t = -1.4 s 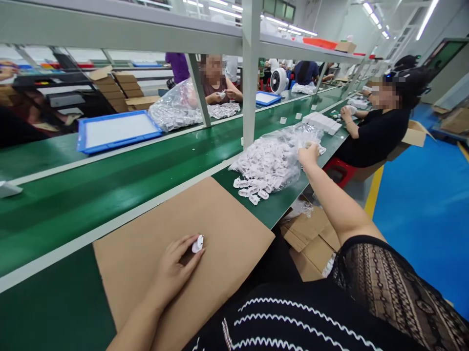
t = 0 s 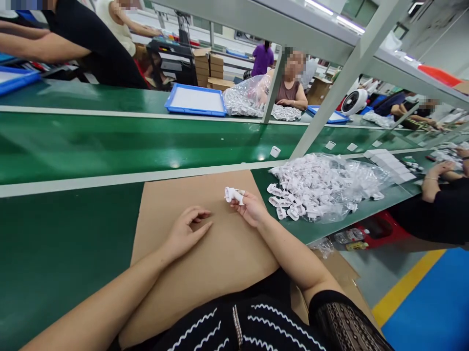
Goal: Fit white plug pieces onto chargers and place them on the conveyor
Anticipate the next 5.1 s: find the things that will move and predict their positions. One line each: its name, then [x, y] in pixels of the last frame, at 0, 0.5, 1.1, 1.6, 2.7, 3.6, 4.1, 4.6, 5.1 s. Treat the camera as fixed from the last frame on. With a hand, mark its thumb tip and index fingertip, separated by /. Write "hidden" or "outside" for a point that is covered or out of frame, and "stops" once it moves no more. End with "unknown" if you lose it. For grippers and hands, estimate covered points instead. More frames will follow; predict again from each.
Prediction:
white two-pin plug piece: [230, 195] [226, 206] [223, 210] [221, 212] [234, 196] [222, 208] stops
white charger body: [275, 152] [275, 152] [275, 152] [257, 154] [217, 209] [210, 213] [213, 215] [215, 215] [222, 213]
left hand: [211, 221]/[211, 215] [207, 220]/[207, 215] [232, 169]/[238, 154] [245, 161]/[249, 152] [225, 211]/[220, 199] [228, 215]/[222, 211] [228, 214]/[223, 213] [227, 213]/[223, 213] [225, 215]/[222, 200]
right hand: [231, 197]/[231, 193] [233, 210]/[227, 205] [231, 214]/[224, 211] [230, 215]/[222, 211] [233, 194]/[230, 190] [229, 209]/[218, 206] [233, 208]/[223, 208] [233, 211]/[225, 209] [218, 211]/[222, 189]

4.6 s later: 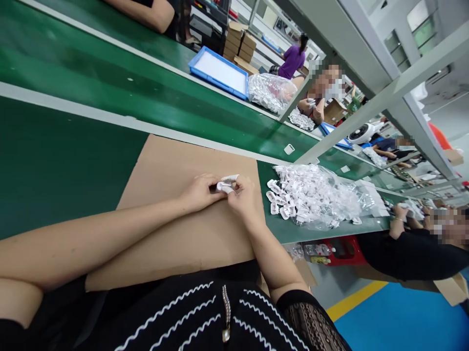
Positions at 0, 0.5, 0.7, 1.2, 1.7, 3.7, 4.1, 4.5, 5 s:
white two-pin plug piece: [224, 186] [236, 185] [235, 187] [231, 179] [236, 181] [197, 112] [183, 104] stops
white charger body: [221, 188] [230, 189] [230, 191] [230, 185] [234, 189] [198, 118] [186, 113] stops
white two-pin plug piece: hidden hidden hidden hidden hidden [262, 177] [255, 173] [255, 174] [238, 178]
white charger body: [289, 149] [289, 149] [289, 149] [289, 149] [289, 149] [289, 149] [237, 126] [241, 142] [219, 182]
left hand: [227, 192]/[222, 191] [225, 192]/[225, 178] [224, 191]/[226, 185] [229, 190]/[225, 183] [231, 189]/[223, 181] [202, 121]/[187, 115] [230, 135]/[222, 116] [234, 151]/[226, 141] [225, 193]/[219, 181]
right hand: [233, 192]/[227, 187] [220, 187]/[230, 167] [220, 187]/[225, 173] [252, 175]/[261, 166] [246, 179]/[249, 168] [264, 183]/[264, 176] [255, 172]/[256, 170] [254, 172]/[253, 171] [236, 177]/[237, 174]

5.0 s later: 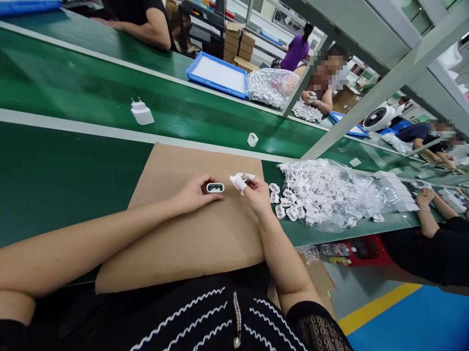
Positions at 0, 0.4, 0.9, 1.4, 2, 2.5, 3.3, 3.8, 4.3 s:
white two-pin plug piece: [237, 181] [233, 183] [221, 186] [216, 186] [217, 186] [217, 188] [232, 192] [208, 122] [69, 87]
white charger body: [215, 188] [217, 189] [217, 191] [214, 190] [214, 189] [214, 192] [232, 198] [208, 127] [73, 96]
white charger body: [252, 139] [252, 139] [252, 139] [252, 139] [252, 139] [252, 139] [252, 139] [252, 139] [143, 109]
left hand: [225, 198]/[220, 186] [230, 198]/[224, 184] [228, 197]/[227, 191] [228, 196]/[225, 192] [227, 196]/[225, 192] [228, 197]/[225, 194] [227, 199]/[229, 195] [210, 130]/[204, 129] [164, 112]/[140, 103]
right hand: [235, 181]/[237, 177] [232, 182]/[235, 178] [231, 188]/[225, 183] [234, 193]/[227, 190] [234, 194]/[227, 191] [231, 193]/[224, 187] [228, 195]/[227, 190] [270, 191]/[273, 182] unknown

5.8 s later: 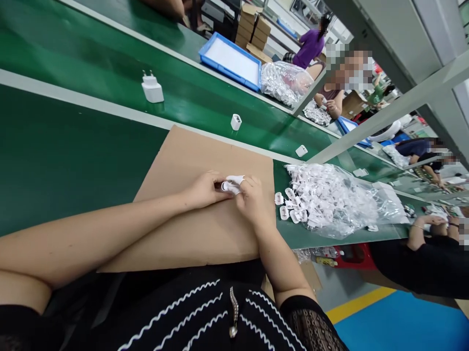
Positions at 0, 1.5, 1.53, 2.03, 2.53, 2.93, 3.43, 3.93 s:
white two-pin plug piece: [232, 185] [190, 107] [185, 103] [152, 83] [152, 83] [152, 83] [152, 83] hidden
white charger body: [226, 187] [193, 114] [189, 110] [156, 97] stops
white two-pin plug piece: hidden [282, 200] [282, 201] [288, 199] [272, 181] [241, 178] [226, 175] [225, 175]
white charger body: [236, 122] [236, 122] [236, 122] [191, 98] [231, 136] [227, 178] [222, 177] [222, 179]
left hand: [236, 194]/[229, 192] [196, 125]/[185, 122] [192, 120]/[181, 117] [213, 104]/[187, 92] [229, 140]/[229, 133] [231, 186]/[230, 177] [232, 184]/[228, 182] [232, 185]/[226, 182]
right hand: [240, 190]/[227, 180] [287, 208]/[284, 200] [288, 209]/[285, 201] [285, 204]/[289, 196] [264, 183]/[268, 176] [241, 179]/[241, 176] [240, 183]/[230, 178] [241, 179]/[232, 179]

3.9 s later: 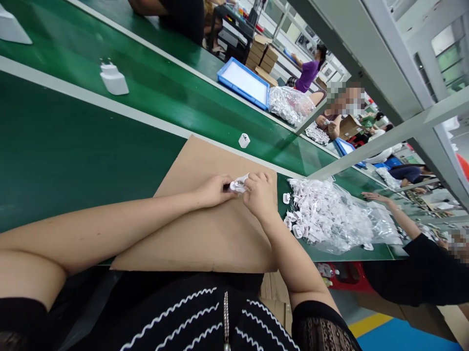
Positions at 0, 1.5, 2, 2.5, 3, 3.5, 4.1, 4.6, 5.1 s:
white two-pin plug piece: [237, 184] [246, 188] [240, 125] [229, 123] stops
white charger body: [234, 187] [243, 193] [238, 131] [229, 130] stops
white two-pin plug piece: hidden hidden [302, 199] [313, 198] [282, 202] [264, 194] [250, 193] [256, 196] [231, 126]
white charger body: [244, 140] [244, 140] [244, 140] [235, 126] [258, 198] [252, 196] [246, 195] [256, 202] [233, 132]
left hand: [241, 194]/[234, 190] [238, 190]/[239, 186] [237, 136]/[228, 128] [215, 116]/[205, 113] [251, 196]/[242, 185] [246, 199]/[240, 194] [245, 199]/[237, 196] [246, 198]/[241, 191] [228, 135]/[221, 128]
right hand: [249, 189]/[241, 188] [245, 190]/[253, 177] [282, 204]/[283, 195] [281, 187]/[281, 187] [259, 189]/[259, 181] [250, 189]/[246, 183] [247, 197]/[241, 192] [254, 200]/[259, 184] [295, 227]/[291, 212]

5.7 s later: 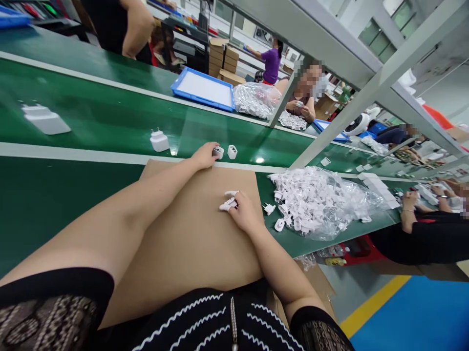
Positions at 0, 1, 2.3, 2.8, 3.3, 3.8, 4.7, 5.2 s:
white two-pin plug piece: [229, 204] [225, 205] [191, 205] [194, 206] [205, 206] [217, 209] [161, 132] [161, 132]
white charger body: [218, 152] [200, 212] [187, 209] [191, 210] [202, 212] [216, 216] [163, 139] [163, 139]
white two-pin plug piece: hidden hidden hidden hidden hidden hidden [269, 210] [233, 196]
left hand: [219, 159]/[220, 148] [218, 210]/[217, 201] [217, 208]/[216, 205] [217, 208]/[217, 205] [212, 208]/[217, 198] [218, 206]/[217, 201] [117, 128]/[73, 115] unknown
right hand: [225, 207]/[225, 197] [233, 195]/[235, 188] [225, 199]/[218, 200] [223, 201]/[216, 202] [225, 202]/[218, 203] [230, 205]/[230, 184] [270, 212]/[267, 205] [228, 193]/[229, 188]

